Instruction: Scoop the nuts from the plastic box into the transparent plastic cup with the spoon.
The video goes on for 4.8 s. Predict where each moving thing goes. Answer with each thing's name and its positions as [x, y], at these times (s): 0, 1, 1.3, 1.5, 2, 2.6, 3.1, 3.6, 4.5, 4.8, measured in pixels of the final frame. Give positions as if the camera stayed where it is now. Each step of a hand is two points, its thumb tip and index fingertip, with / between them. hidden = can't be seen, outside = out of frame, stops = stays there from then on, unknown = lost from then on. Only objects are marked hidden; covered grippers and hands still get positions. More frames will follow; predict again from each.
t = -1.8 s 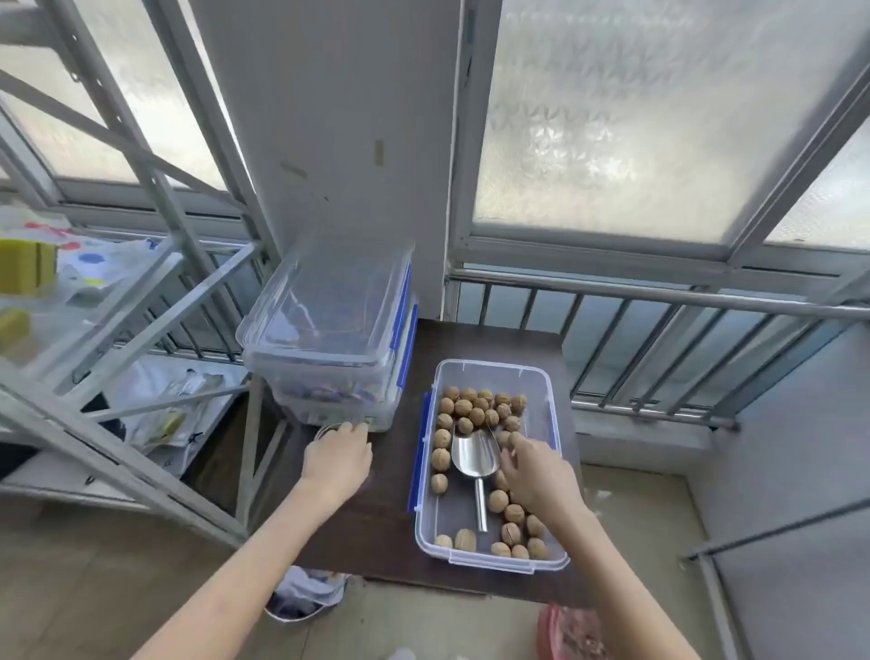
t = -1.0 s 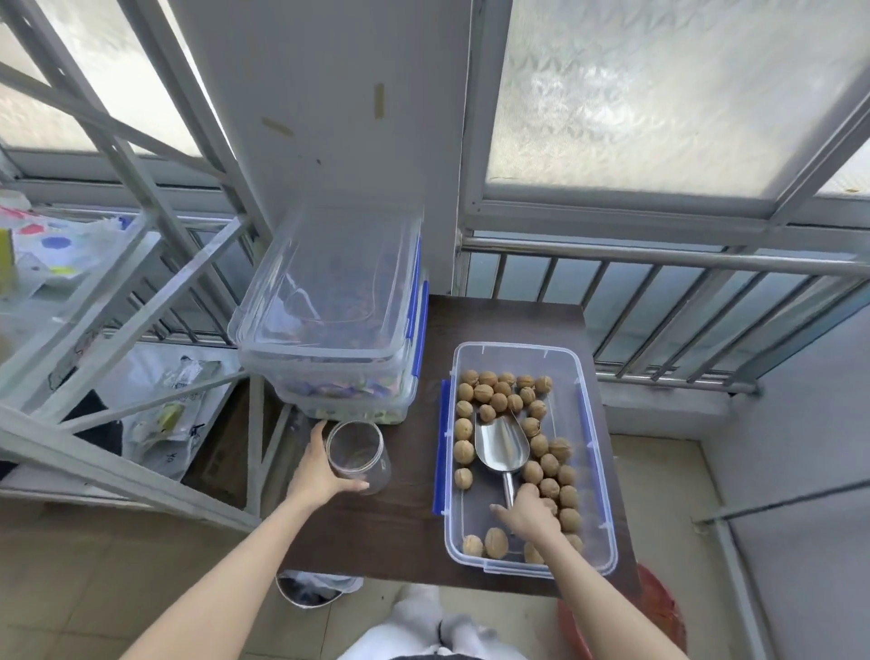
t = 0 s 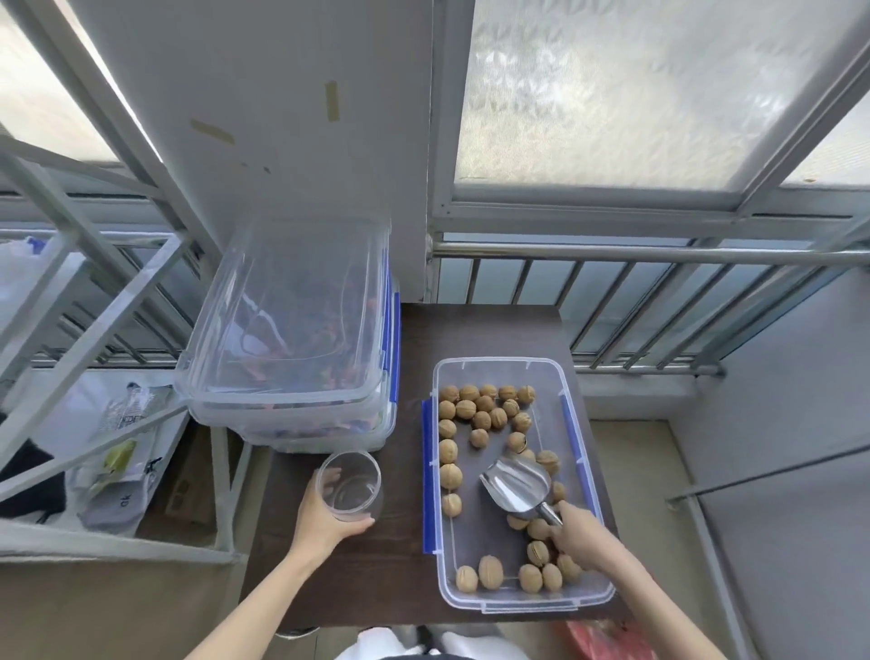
transparent plastic cup: [349, 486] [398, 530] [418, 498] [438, 481] [458, 481] [427, 511] [431, 508] [433, 519] [430, 483] [438, 470]
metal scoop: [519, 487] [484, 433] [487, 429] [492, 422] [496, 454] [525, 409] [468, 404] [473, 488] [491, 496] [504, 479]
bunch of walnuts: hidden [464, 425] [475, 423] [486, 422] [482, 459] [390, 490] [389, 508] [394, 522] [384, 495] [385, 489]
left hand: [376, 523]/[345, 475] [382, 566]/[346, 510] [397, 542]/[366, 486] [412, 519]/[383, 462] [420, 505]/[394, 445] [407, 530]/[376, 480] [413, 538]/[379, 491] [418, 554]/[382, 502] [406, 527]/[378, 472] [406, 524]/[377, 466]
right hand: [553, 522]/[557, 524] [507, 466]/[507, 459] [511, 472]/[505, 461] [529, 465]/[532, 467] [556, 457]/[559, 463] [577, 399]/[576, 397] [506, 370]/[492, 373] [499, 448]/[480, 443] [534, 466]/[531, 466] [548, 448]/[545, 454]

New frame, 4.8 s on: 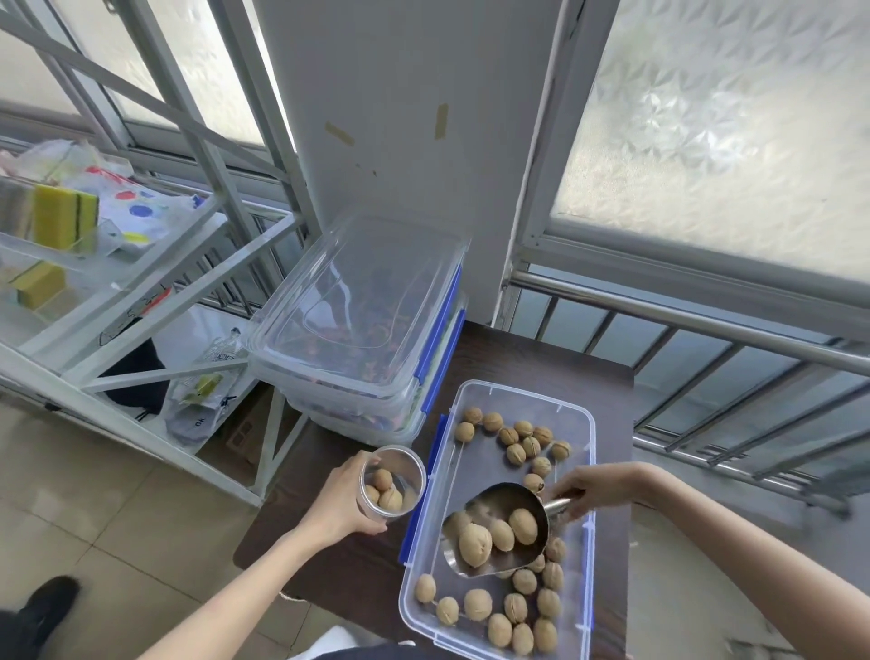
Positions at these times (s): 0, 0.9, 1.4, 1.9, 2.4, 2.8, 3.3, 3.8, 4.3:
transparent plastic cup: [391, 483] [406, 476] [399, 476] [405, 489] [405, 486] [401, 487] [401, 483] [419, 466] [421, 468]
metal scoop: [500, 528] [489, 456] [466, 566] [506, 615] [530, 534] [512, 487] [509, 474] [516, 476] [477, 486]
bunch of walnuts: [383, 491] [401, 483] [394, 478] [398, 489] [397, 486] [396, 487] [395, 484] [407, 475] [411, 474]
left hand: [391, 532]/[384, 467] [403, 524]/[395, 474] [395, 524]/[393, 466] [386, 532]/[401, 477] [384, 529]/[403, 473] [384, 530]/[403, 476] [386, 530]/[400, 472] [400, 511]/[409, 456] [405, 511]/[411, 444]
right hand: [561, 514]/[557, 519] [556, 466]/[560, 466] [473, 612]/[476, 639] [513, 651]/outside [528, 574]/[539, 584] [506, 530]/[513, 538] [506, 521]/[507, 531] [550, 539]/[566, 554] [538, 519]/[555, 512]

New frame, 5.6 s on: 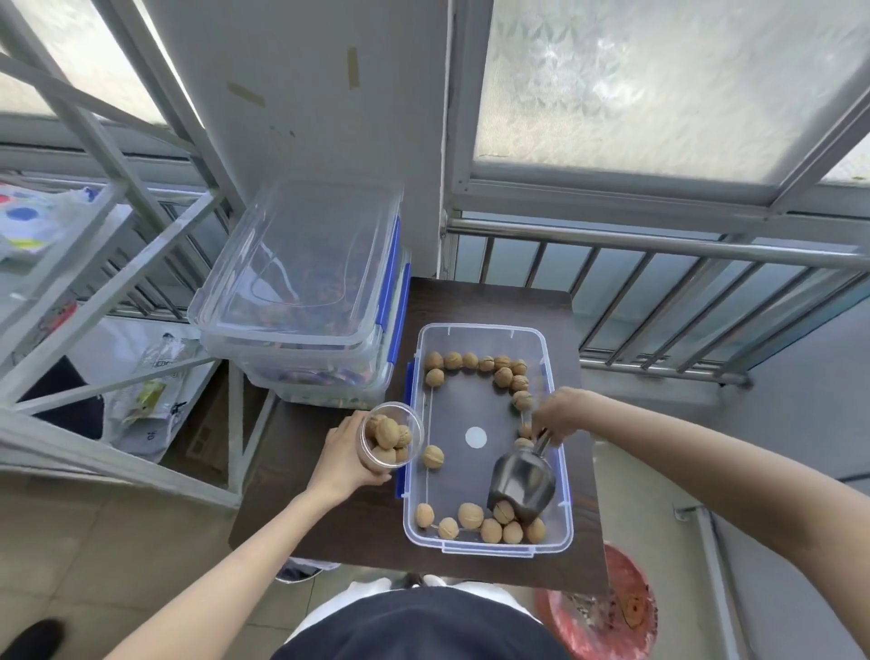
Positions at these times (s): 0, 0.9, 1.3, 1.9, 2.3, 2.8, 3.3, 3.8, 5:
transparent plastic cup: [389, 438] [382, 455] [375, 455] [369, 458] [372, 455] [374, 450] [370, 444] [371, 437] [371, 431]
metal scoop: [523, 482] [472, 491] [451, 487] [457, 461] [457, 420] [456, 417] [426, 415] [436, 397] [434, 387]
bunch of walnuts: [387, 438] [381, 457] [373, 455] [368, 458] [370, 455] [372, 449] [369, 442] [371, 434] [371, 431]
left hand: [392, 480]/[380, 426] [388, 497]/[373, 442] [384, 498]/[364, 446] [382, 501]/[360, 447] [383, 500]/[358, 449] [382, 493]/[357, 444] [380, 486]/[352, 439] [382, 473]/[358, 430] [383, 469]/[358, 424]
right hand: [555, 441]/[540, 426] [522, 470]/[531, 463] [505, 469]/[511, 468] [511, 444]/[518, 443] [515, 411]/[530, 406] [513, 410]/[528, 406] [481, 399]/[500, 393] [487, 380]/[507, 374] [487, 366]/[503, 361]

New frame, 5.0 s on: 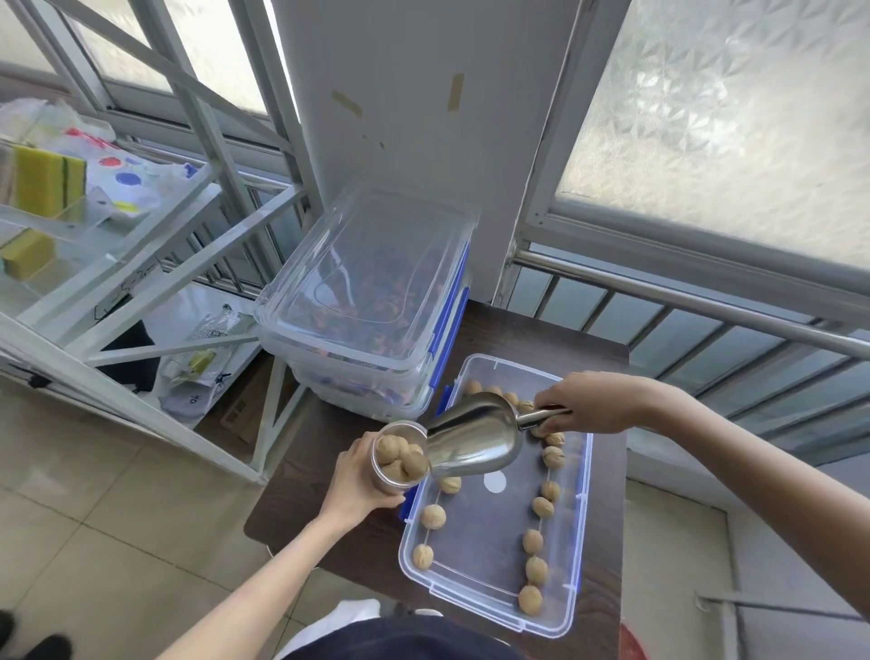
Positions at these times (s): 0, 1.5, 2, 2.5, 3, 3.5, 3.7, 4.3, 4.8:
metal scoop: [476, 435] [468, 503] [474, 477] [491, 434] [476, 436] [480, 436] [479, 435] [486, 422] [511, 415]
single walnut: hidden [440, 511] [492, 469] [515, 433] [493, 434] [485, 437] [468, 437] [420, 452] [402, 452]
right hand: [536, 427]/[555, 427] [521, 497]/[522, 494] [531, 470]/[536, 471] [553, 433]/[557, 436] [539, 432]/[550, 433] [545, 435]/[554, 433] [542, 428]/[557, 424] [546, 410]/[561, 407] [564, 446]/[575, 453]

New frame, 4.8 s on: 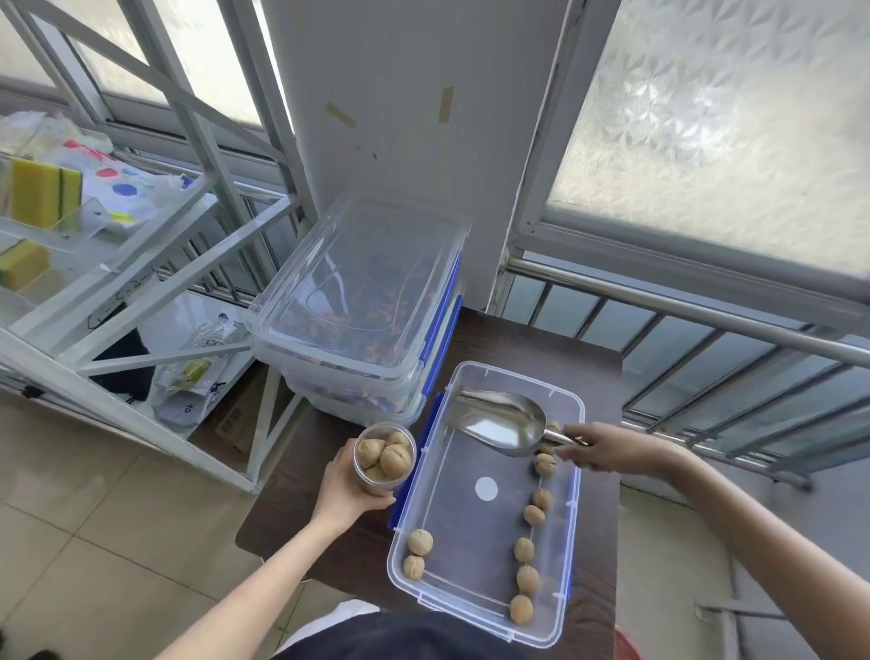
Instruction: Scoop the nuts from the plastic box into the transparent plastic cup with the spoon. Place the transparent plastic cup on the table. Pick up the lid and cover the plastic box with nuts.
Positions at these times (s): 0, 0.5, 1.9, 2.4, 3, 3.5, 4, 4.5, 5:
transparent plastic cup: [383, 459] [368, 470] [362, 450] stops
metal scoop: [502, 422] [497, 467] [487, 469] stops
clear plastic lid: [362, 284] [362, 284] [362, 284] [364, 286] [374, 287] [554, 317] [527, 387] [509, 480] [485, 486]
bunch of walnuts: [383, 456] [369, 466] [363, 448] stops
left hand: [395, 501]/[372, 451] [384, 515]/[359, 470] [325, 445]/[324, 426] [233, 313]/[236, 315] [269, 264]/[266, 278] [481, 397]/[480, 408] [578, 519]/[582, 547] [434, 416]/[458, 437] [421, 453]/[423, 461]
right hand: [555, 452]/[565, 460] [491, 508]/[493, 518] [465, 430]/[477, 437] [418, 313]/[431, 328] [443, 303]/[445, 316] [627, 235]/[579, 280] [630, 418]/[614, 430] [602, 465]/[600, 463] [565, 470]/[575, 472]

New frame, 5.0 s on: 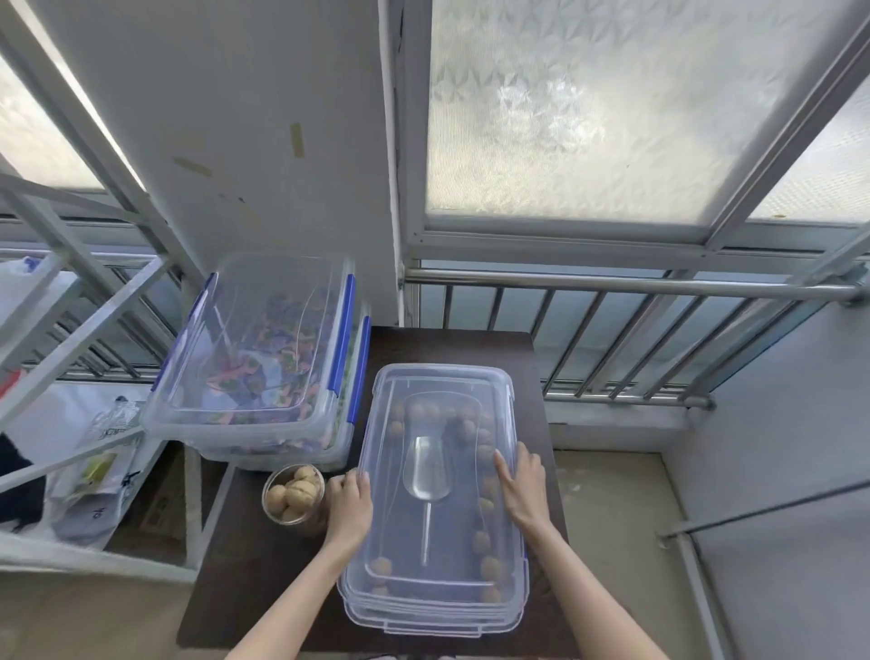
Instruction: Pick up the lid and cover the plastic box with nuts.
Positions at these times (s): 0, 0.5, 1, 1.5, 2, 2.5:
clear plastic lid: [435, 493] [433, 495] [433, 507] [452, 506] stops
clear plastic nut box with blue latches: [435, 509] [435, 509] [433, 512] [453, 511] stops
left hand: [358, 481]/[363, 489] [357, 478]/[359, 483] [360, 494]/[359, 481] [384, 492]/[372, 472] [386, 462]/[392, 476] [384, 465]/[368, 461]
right hand: [496, 454]/[507, 454] [492, 456]/[509, 449] [492, 467]/[513, 455] [504, 467]/[526, 458] [503, 467]/[525, 479] [509, 467]/[537, 479]

